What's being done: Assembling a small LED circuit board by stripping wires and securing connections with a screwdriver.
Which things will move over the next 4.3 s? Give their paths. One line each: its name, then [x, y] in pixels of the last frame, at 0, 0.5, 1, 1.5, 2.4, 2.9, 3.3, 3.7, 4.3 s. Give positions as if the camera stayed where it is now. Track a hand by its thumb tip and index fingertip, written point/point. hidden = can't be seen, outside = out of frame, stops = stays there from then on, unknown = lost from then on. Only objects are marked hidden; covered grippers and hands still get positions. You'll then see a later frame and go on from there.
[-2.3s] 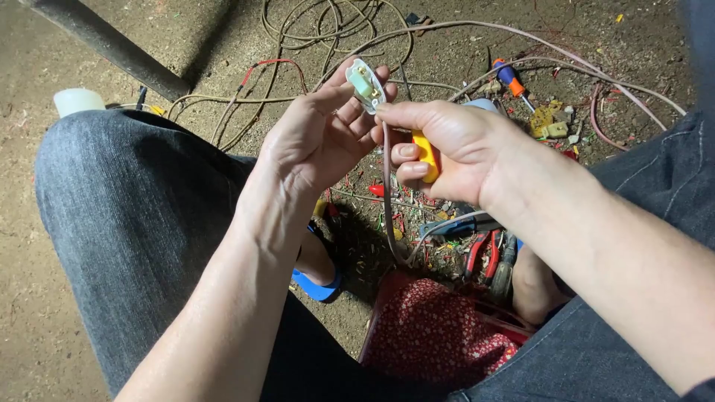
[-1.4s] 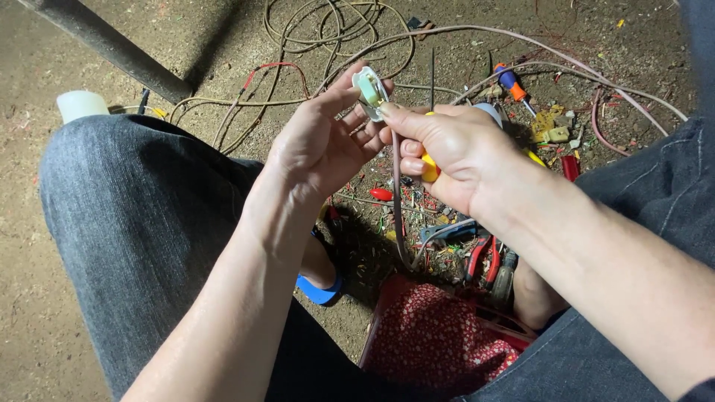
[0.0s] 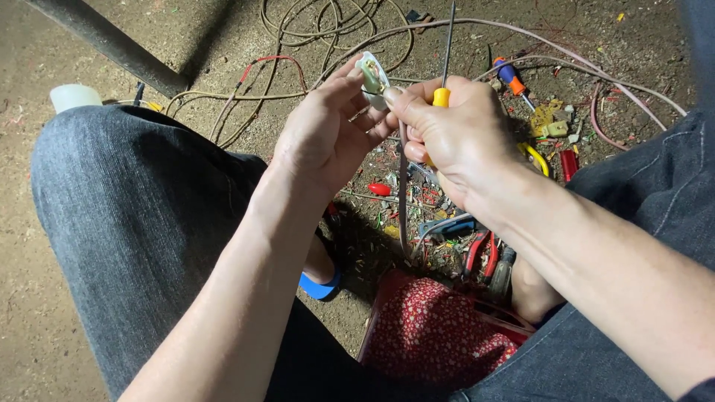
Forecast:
small white and green switch housing: [373, 79] [372, 77] [370, 81] [371, 87] [366, 95] [365, 92] [367, 88] stops
yellow-handled screwdriver: [441, 100] [439, 101] [440, 101] [437, 121] [427, 132] [422, 132] [412, 133] [417, 132] [422, 149]
left hand: [354, 75]/[370, 55] [354, 69]/[375, 53] [360, 75]/[376, 73] [362, 85]/[377, 95] [358, 91]/[374, 98] [357, 90]/[371, 92] [364, 91]/[377, 87] [363, 88]/[375, 92] [360, 84]/[371, 92]
right hand: [393, 97]/[401, 103] [391, 96]/[404, 101] [390, 96]/[407, 100] [394, 92]/[412, 107] [399, 109]/[383, 131] [393, 106]/[381, 129] [386, 107]/[379, 134] [388, 106]/[382, 132] [389, 118]/[377, 146]

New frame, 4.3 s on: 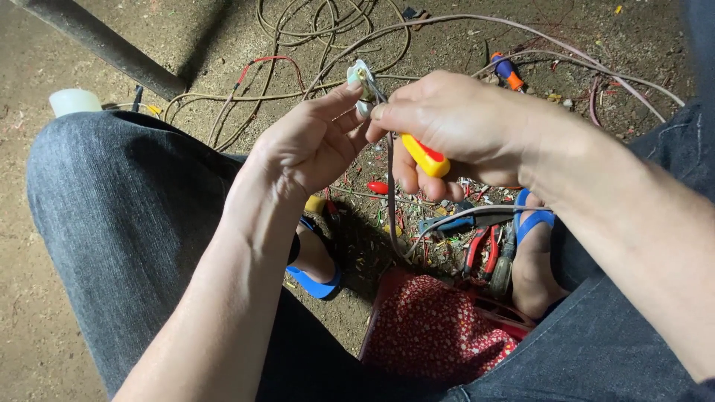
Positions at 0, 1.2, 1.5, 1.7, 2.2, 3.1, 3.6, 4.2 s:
small white and green switch housing: [361, 85] [355, 86] [356, 85] [356, 85] [357, 82] [359, 83] [348, 73] [348, 74]
yellow-handled screwdriver: [416, 146] [425, 157] [408, 160] [405, 153] [407, 156] [416, 170] [448, 120] [430, 130]
pinkish-gray electrical cable: [391, 195] [382, 197] [386, 196] [384, 196] [387, 197] [389, 198] [382, 182] [383, 184]
left hand: [352, 83]/[364, 90] [345, 89]/[356, 96] [349, 87]/[362, 95] [351, 84]/[365, 90] [353, 81]/[367, 85] [355, 90]/[372, 76] [345, 82]/[357, 80] [345, 82]/[358, 72]
right hand: [382, 116]/[371, 144] [383, 125]/[380, 156] [370, 112]/[367, 150] [377, 121]/[366, 149] [377, 128]/[372, 151] [390, 124]/[393, 157] [415, 90]/[398, 84] [382, 102]/[391, 110]

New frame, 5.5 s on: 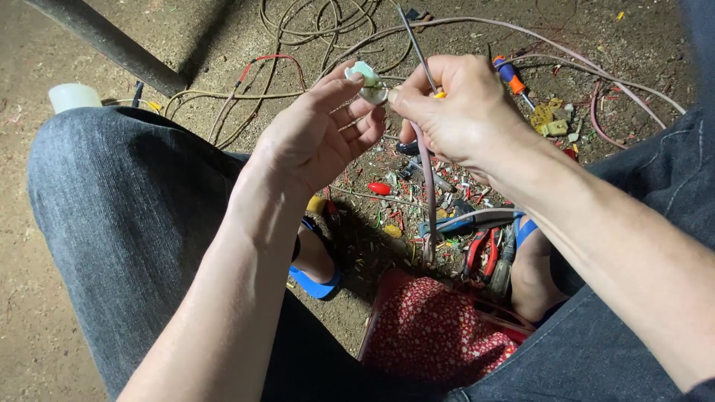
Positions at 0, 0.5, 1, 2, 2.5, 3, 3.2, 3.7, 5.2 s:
yellow-handled screwdriver: [440, 96] [438, 100] [437, 108] [436, 101] [434, 105] [431, 108] [430, 108] [431, 109] [445, 149]
pinkish-gray electrical cable: [430, 188] [425, 188] [427, 193] [434, 190] [430, 192] [426, 193] [425, 194] [418, 192] [412, 193]
left hand: [355, 84]/[361, 63] [349, 77]/[359, 63] [353, 86]/[367, 60] [357, 86]/[369, 61] [367, 93]/[372, 66] [371, 94]/[372, 63] [374, 96]/[372, 67] [367, 97]/[363, 66] [375, 106]/[365, 68]
right hand: [396, 101]/[401, 107] [391, 107]/[401, 112] [385, 119]/[403, 129] [395, 118]/[415, 123] [394, 124]/[409, 125] [392, 125]/[417, 115] [389, 128]/[419, 113] [384, 118]/[415, 114] [429, 125]/[398, 93]

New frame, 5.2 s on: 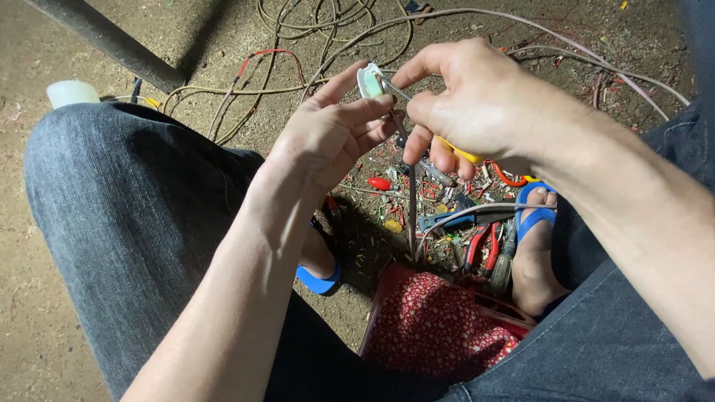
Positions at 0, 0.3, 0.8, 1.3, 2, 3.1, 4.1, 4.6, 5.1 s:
small white and green switch housing: [372, 83] [372, 82] [361, 75] [360, 67] [356, 69] [360, 73] [367, 74] stops
yellow-handled screwdriver: [447, 143] [447, 139] [446, 94] [429, 121] [431, 119] [438, 108] [440, 137] stops
pinkish-gray electrical cable: [412, 188] [412, 187] [408, 178] [419, 187] [423, 189] [403, 182] [400, 185] stops
left hand: [374, 99]/[363, 60] [373, 98]/[365, 62] [359, 88]/[353, 55] [358, 79]/[356, 44] [355, 78]/[352, 49] [364, 90]/[348, 51] [379, 99]/[357, 41] stops
right hand: [430, 118]/[397, 85] [426, 114]/[396, 80] [416, 90]/[414, 69] [384, 102]/[391, 109] [384, 106]/[394, 112] [407, 90]/[402, 98] [408, 110]/[388, 135] [406, 106]/[385, 134] [402, 105]/[382, 131]

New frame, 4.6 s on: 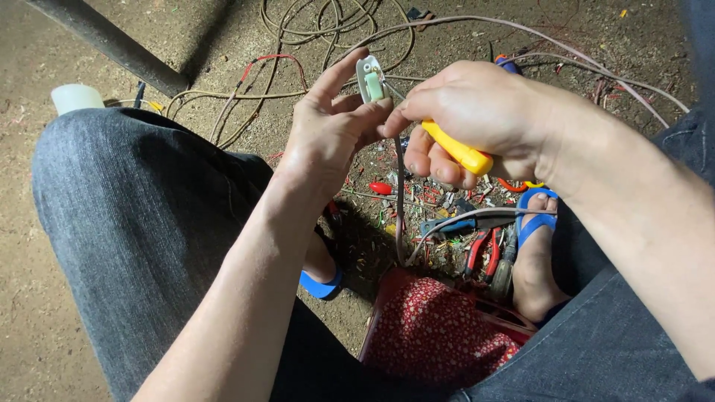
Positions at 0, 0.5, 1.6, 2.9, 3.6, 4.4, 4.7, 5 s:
yellow-handled screwdriver: [442, 138] [443, 137] [443, 137] [436, 149] [440, 148] [445, 152] [449, 152] [453, 151]
left hand: [381, 104]/[360, 48] [378, 103]/[361, 49] [380, 100]/[366, 58] [374, 98]/[357, 54] [374, 99]/[359, 57] [375, 100]/[359, 59] [380, 107]/[361, 59] [381, 109]/[369, 63]
right hand: [408, 111]/[388, 138] [405, 110]/[385, 135] [407, 115]/[387, 138] [405, 115]/[387, 137] [404, 119]/[393, 142] [406, 122]/[397, 145] [413, 116]/[405, 146] [413, 118]/[405, 146]

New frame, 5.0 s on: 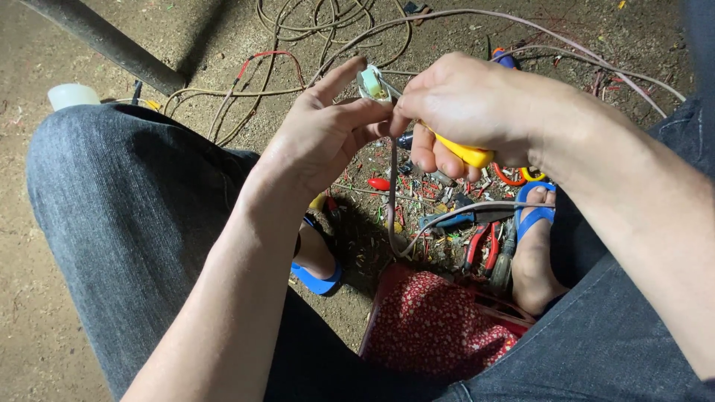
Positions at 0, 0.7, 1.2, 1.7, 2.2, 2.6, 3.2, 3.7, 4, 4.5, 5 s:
small white and green switch housing: [372, 84] [358, 69] [330, 61] [310, 119] [321, 125] [337, 139] [336, 130] [344, 131] [348, 132] [357, 134] hidden
yellow-handled screwdriver: [449, 144] [449, 104] [429, 123] [437, 122] [444, 129] [449, 137] [462, 130] [463, 157] [460, 162] [456, 155] [460, 146]
pinkish-gray electrical cable: [392, 188] [388, 178] [409, 184] [412, 186] [414, 190] [427, 185] [443, 193] [450, 199] [447, 203] [450, 211] [450, 209]
left hand: [377, 103]/[364, 58] [363, 91]/[345, 41] [317, 54]/[312, 30] [294, 64]/[306, 70] [341, 62]/[348, 78] [378, 81]/[375, 96] [389, 99]/[376, 106] [389, 145]/[395, 129] [392, 151]/[397, 132] [388, 152]/[387, 160] [394, 143]/[390, 142]
right hand: [408, 111]/[401, 140] [404, 81]/[402, 91] [382, 100]/[382, 120] [385, 101]/[385, 120] [390, 110]/[390, 128] [398, 99]/[397, 106] [412, 113]/[415, 117] [413, 134]/[426, 142] [412, 136]/[421, 150] [405, 151]/[412, 156] [410, 144]/[419, 152]

